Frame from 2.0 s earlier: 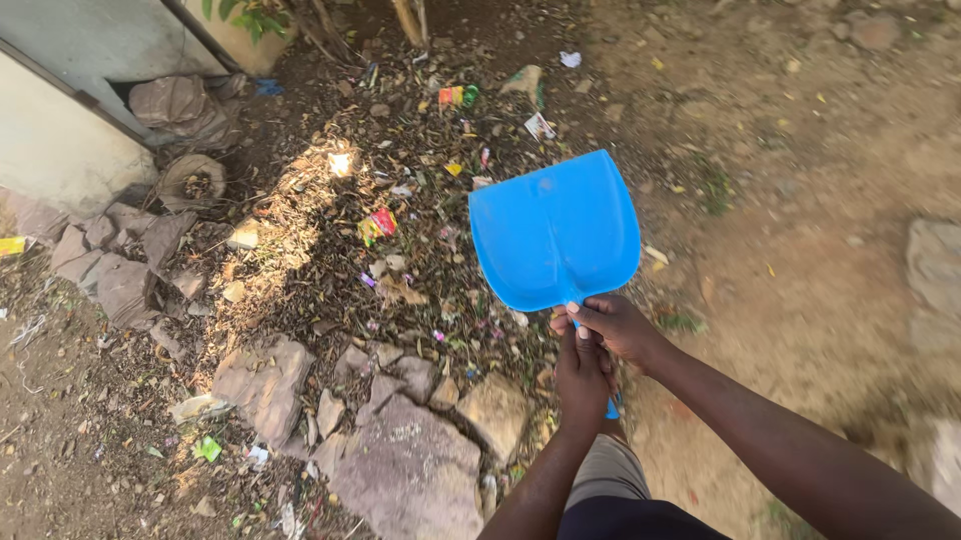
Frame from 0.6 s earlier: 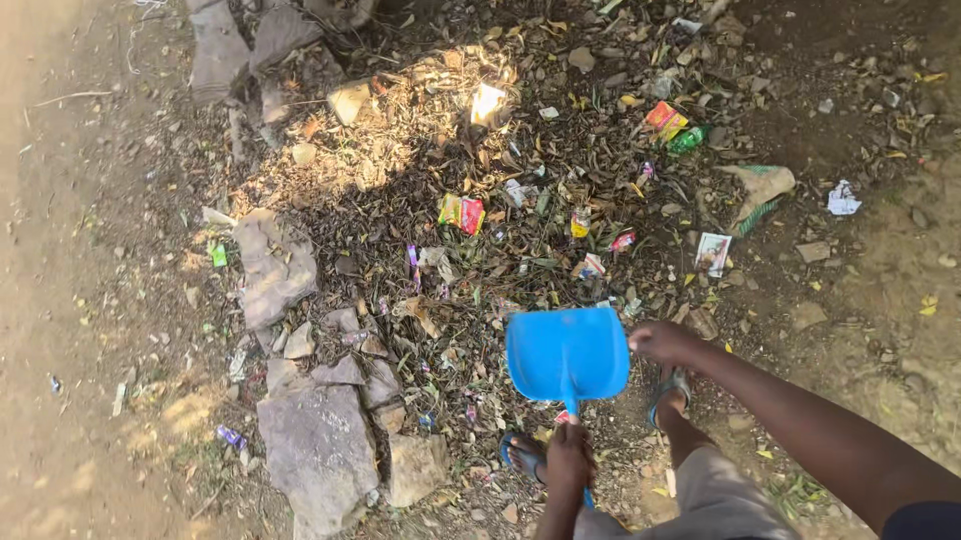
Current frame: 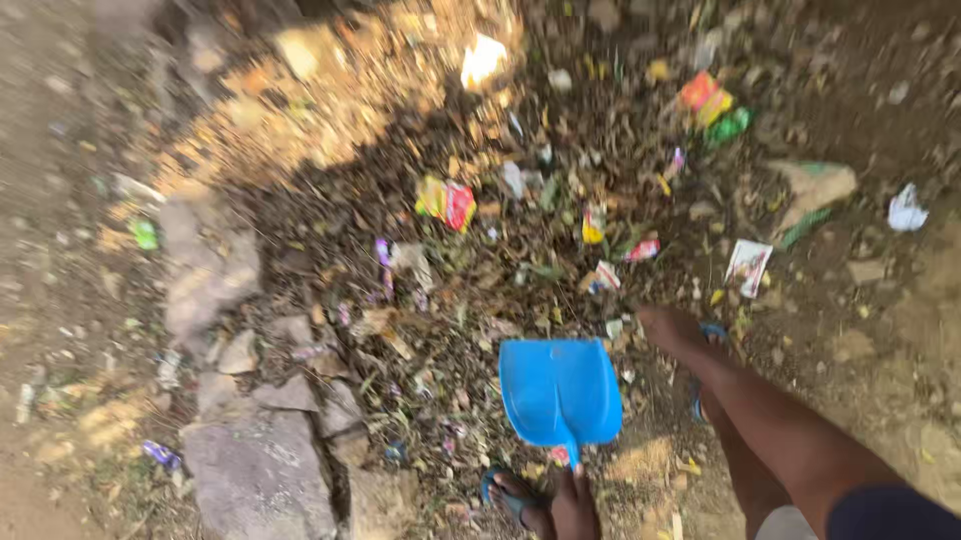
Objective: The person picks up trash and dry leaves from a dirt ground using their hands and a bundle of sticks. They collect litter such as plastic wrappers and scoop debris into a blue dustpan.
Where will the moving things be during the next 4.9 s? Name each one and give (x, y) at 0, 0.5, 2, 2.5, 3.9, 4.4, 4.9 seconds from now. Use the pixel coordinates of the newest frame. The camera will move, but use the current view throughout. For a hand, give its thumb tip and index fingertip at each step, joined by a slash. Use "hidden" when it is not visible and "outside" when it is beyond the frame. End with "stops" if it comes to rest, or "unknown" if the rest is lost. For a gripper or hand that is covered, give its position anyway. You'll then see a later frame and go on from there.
blue dustpan: (560, 395) (568, 338) (470, 352) (477, 348) (480, 340) (480, 335) (509, 305)
bundle of long thin twigs: hidden hidden (424, 222) (374, 214) (503, 208) (487, 191) (526, 177)
tangle of pale string: hidden hidden hidden hidden (468, 208) (457, 204) (494, 219)
tan dried husk: (383, 330) (383, 330) (402, 255) (366, 259) (467, 230) (462, 221) (469, 204)
left hand: (577, 466)/(577, 465) (596, 395)/(602, 403) (524, 377)/(543, 378) (530, 375)/(548, 378) (533, 372)/(550, 372) (528, 368)/(545, 368) (545, 350)/(559, 361)
right hand: (644, 323)/(631, 304) (587, 212)/(553, 190) (475, 219)/(471, 211) (425, 217)/(422, 217) (536, 249)/(548, 233) (514, 223)/(520, 220) (555, 225)/(559, 211)

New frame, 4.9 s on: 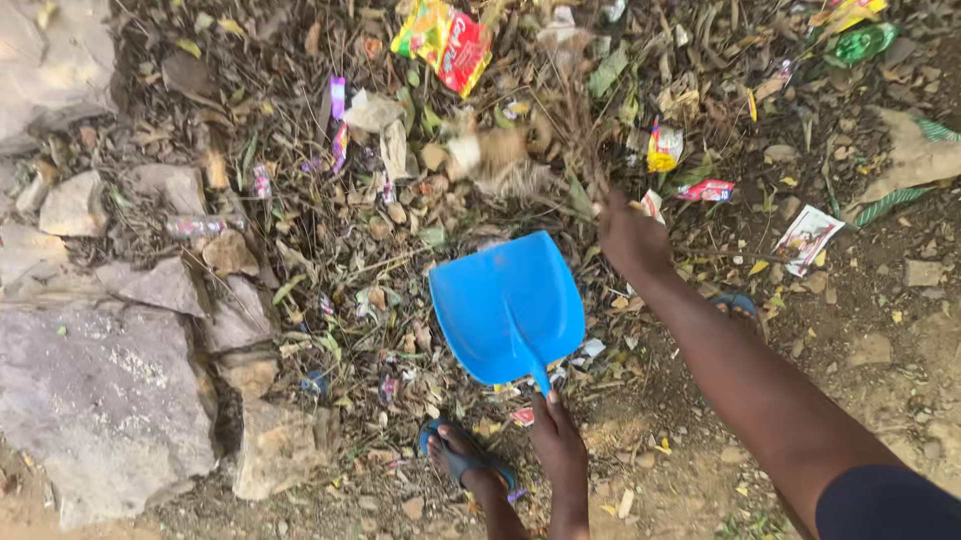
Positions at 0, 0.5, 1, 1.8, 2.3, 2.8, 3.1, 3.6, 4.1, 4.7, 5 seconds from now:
blue dustpan: (508, 310) (507, 305) (563, 319) (601, 340) stops
bundle of long thin twigs: (580, 132) (617, 118) (596, 169) (593, 218) (594, 214) (638, 198) (623, 210) (611, 216) (622, 224) (688, 206) (681, 205)
tangle of pale string: (514, 180) (552, 126) (525, 178) (516, 201) (403, 174) (441, 192) (556, 203) (552, 203) (433, 188) (335, 189) (348, 259)
tan dried husk: (488, 150) (497, 125) stops
left hand: (551, 393)/(563, 407) (550, 390)/(562, 397) (593, 396)/(570, 387) (519, 218)/(518, 225) (406, 169)/(415, 178) (482, 216)/(475, 215) (542, 203)/(537, 200) (550, 200)/(542, 190) (419, 169)/(420, 170) (316, 212)/(302, 224) (388, 253)/(382, 248)
right hand: (600, 218)/(610, 198) (614, 207)/(622, 198) (605, 256)/(619, 268) (616, 297)/(618, 306) (625, 302)/(621, 306) (643, 293)/(634, 300) (631, 298)/(625, 307) (626, 301)/(618, 306) (635, 304)/(623, 311) (668, 280)/(659, 290) (659, 281)/(651, 285)

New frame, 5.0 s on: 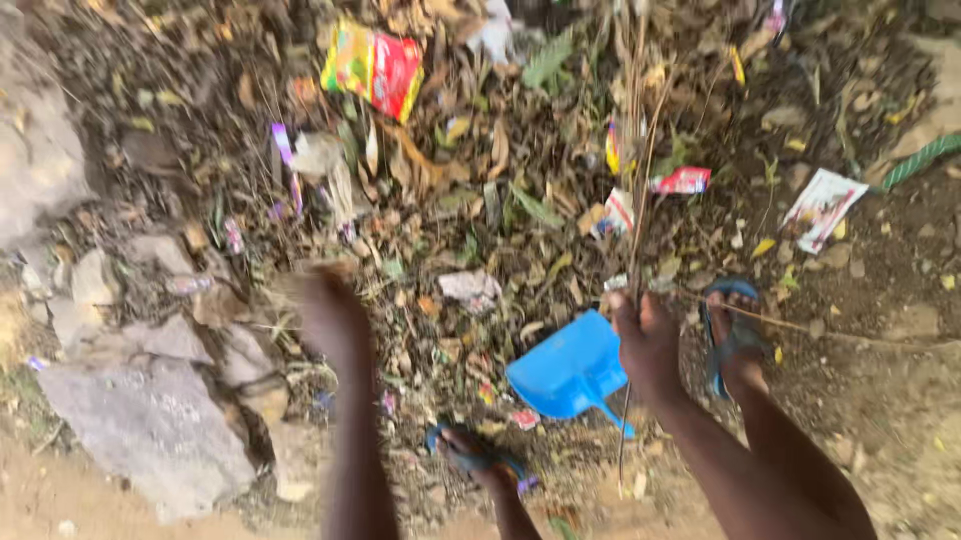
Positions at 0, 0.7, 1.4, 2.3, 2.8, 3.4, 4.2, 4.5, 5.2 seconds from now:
bundle of long thin twigs: (638, 207) (479, 290) (385, 372) (397, 358) (396, 380) (391, 375) (387, 377) (362, 398) (341, 400)
tangle of pale string: (293, 297) hidden hidden (440, 277) stops
left hand: (336, 284)/(332, 277) (524, 323)/(534, 315) (435, 450)/(453, 407) (484, 400)/(458, 367) (465, 402)/(468, 397) (471, 395)/(469, 388) (462, 389)/(461, 374) (436, 402)/(435, 393) (405, 411)/(417, 402)
right hand: (617, 297)/(613, 298) (543, 357)/(547, 303) (540, 181)/(550, 188) (536, 231)/(530, 220) (586, 283)/(585, 248) (528, 268)/(535, 281) (491, 347)/(498, 346) (457, 340)/(459, 335) (427, 237)/(434, 236)

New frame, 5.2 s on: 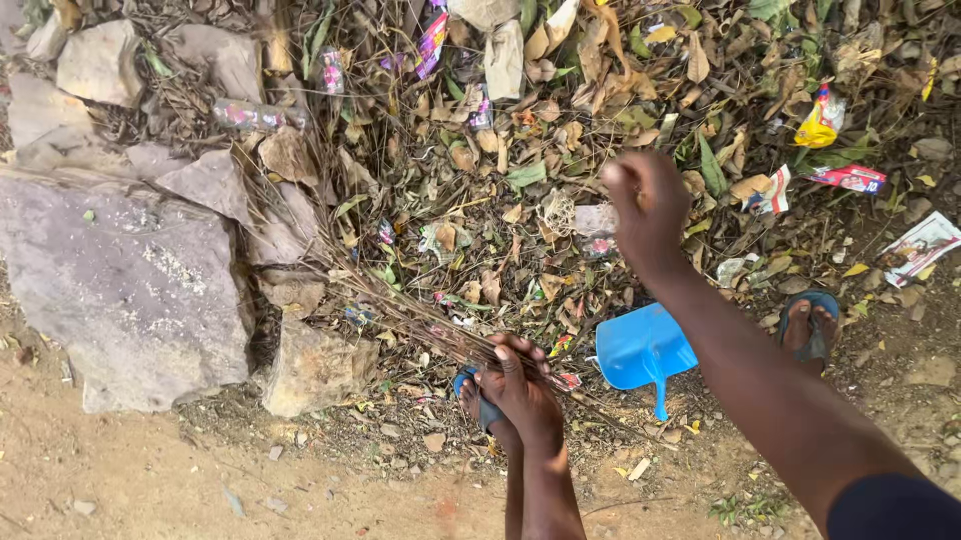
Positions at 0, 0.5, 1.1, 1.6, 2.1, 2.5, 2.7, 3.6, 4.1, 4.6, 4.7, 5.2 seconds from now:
bundle of long thin twigs: (420, 318) (431, 329) (445, 370) (189, 334) (149, 272) stops
crumpled beige paper: (499, 42) (499, 42) (499, 42) (499, 42) (499, 42) (499, 42) (499, 42) (605, 89) (610, 93) (614, 144) (598, 121) (583, 98)
left hand: (499, 352)/(511, 345) (522, 349)/(514, 332) (545, 409)/(550, 399) (423, 431)/(438, 399) (399, 431)/(404, 420) (478, 367)/(489, 355) (500, 360)/(505, 345) (517, 360)/(534, 348) (526, 358)/(539, 345) (532, 362)/(546, 352) stops
right hand: (612, 169)/(614, 170) (544, 374)/(532, 351) (551, 416)/(545, 389) (342, 379)/(336, 363) (307, 251)/(299, 251) (426, 108)/(366, 81) (424, 108)/(369, 88) (578, 180)/(594, 157) (480, 124)/(444, 105) (514, 252)/(509, 238) (531, 265)/(517, 241) (592, 133)/(590, 130)

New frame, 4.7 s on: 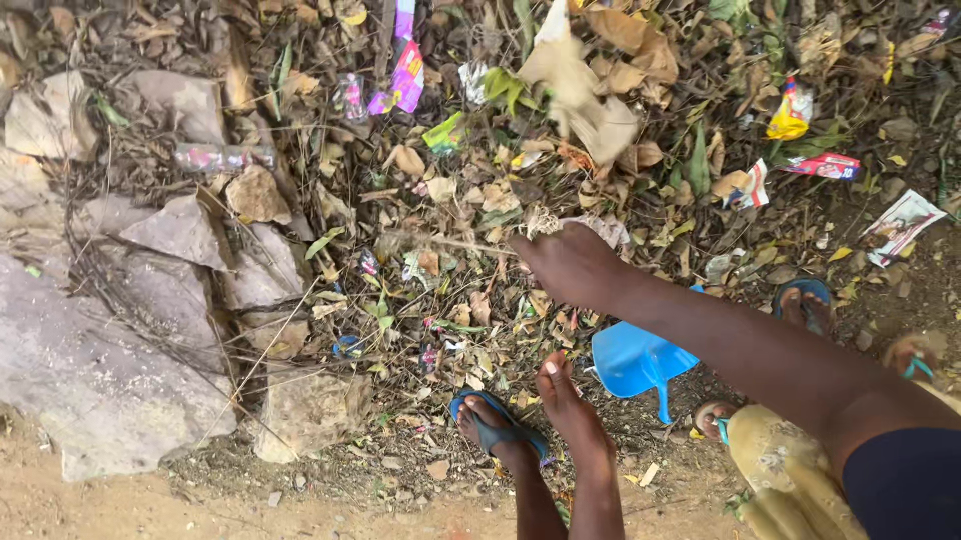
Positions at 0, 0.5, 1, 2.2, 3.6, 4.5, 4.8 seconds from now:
short thick sticks: hidden hidden (376, 67) (351, 92) (432, 110) (691, 251) (828, 266)
purple wrapper strip: (404, 18) (404, 18) hidden hidden (515, 155) (546, 177) (546, 177)
white and pink wrapper: hidden hidden hidden hidden (541, 62) (567, 163) (567, 163)
crumpled beige paper: (589, 108) (573, 85) (573, 85) (573, 85) hidden hidden hidden
left hand: (548, 365)/(559, 352) (547, 367)/(560, 354) (542, 361)/(558, 348) (518, 352)/(549, 330) (491, 196)/(481, 190) (720, 334)/(718, 324) (727, 305)/(727, 278)
right hand: (535, 263)/(519, 240) (584, 121)/(581, 118) (481, 128)/(478, 92) (390, 56)/(392, 39) (727, 307)/(709, 281) (733, 325)/(723, 294) (815, 304)/(798, 299)

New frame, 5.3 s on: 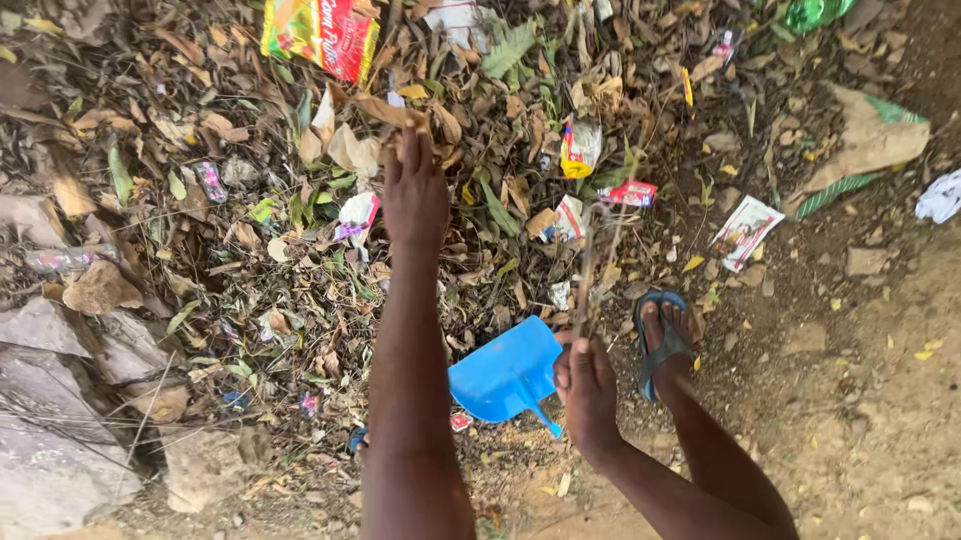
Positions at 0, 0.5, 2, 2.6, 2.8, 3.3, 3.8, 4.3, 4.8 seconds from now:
blue dustpan: (506, 374) (506, 374) (506, 374) (506, 374) (506, 374) (506, 374) (506, 374) (546, 378) (547, 390)
short thick sticks: (589, 282) (579, 289) (241, 449) hidden hidden hidden hidden hidden hidden
purple wrapper strip: (350, 229) (350, 229) (350, 229) (350, 229) (350, 229) (350, 229) (350, 229) (350, 229) (398, 160)
white and pink wrapper: (360, 214) (360, 214) (360, 214) (360, 214) (360, 214) (360, 214) (360, 214) (360, 214) (419, 167)
left hand: (430, 182)/(427, 189) (395, 331)/(400, 313) (260, 481)/(255, 462) (298, 417)/(287, 420) (319, 392)/(298, 405) (403, 281)/(381, 299) (359, 360)/(328, 360) (319, 282)/(289, 303) (448, 224)/(371, 218)
right hand: (588, 345)/(559, 345) (568, 355)/(550, 339) (470, 443)/(456, 402) (481, 429)/(473, 399) (486, 419)/(482, 392) (517, 395)/(513, 370) (593, 408)/(607, 384) (577, 428)/(586, 424) (594, 485)/(599, 484)

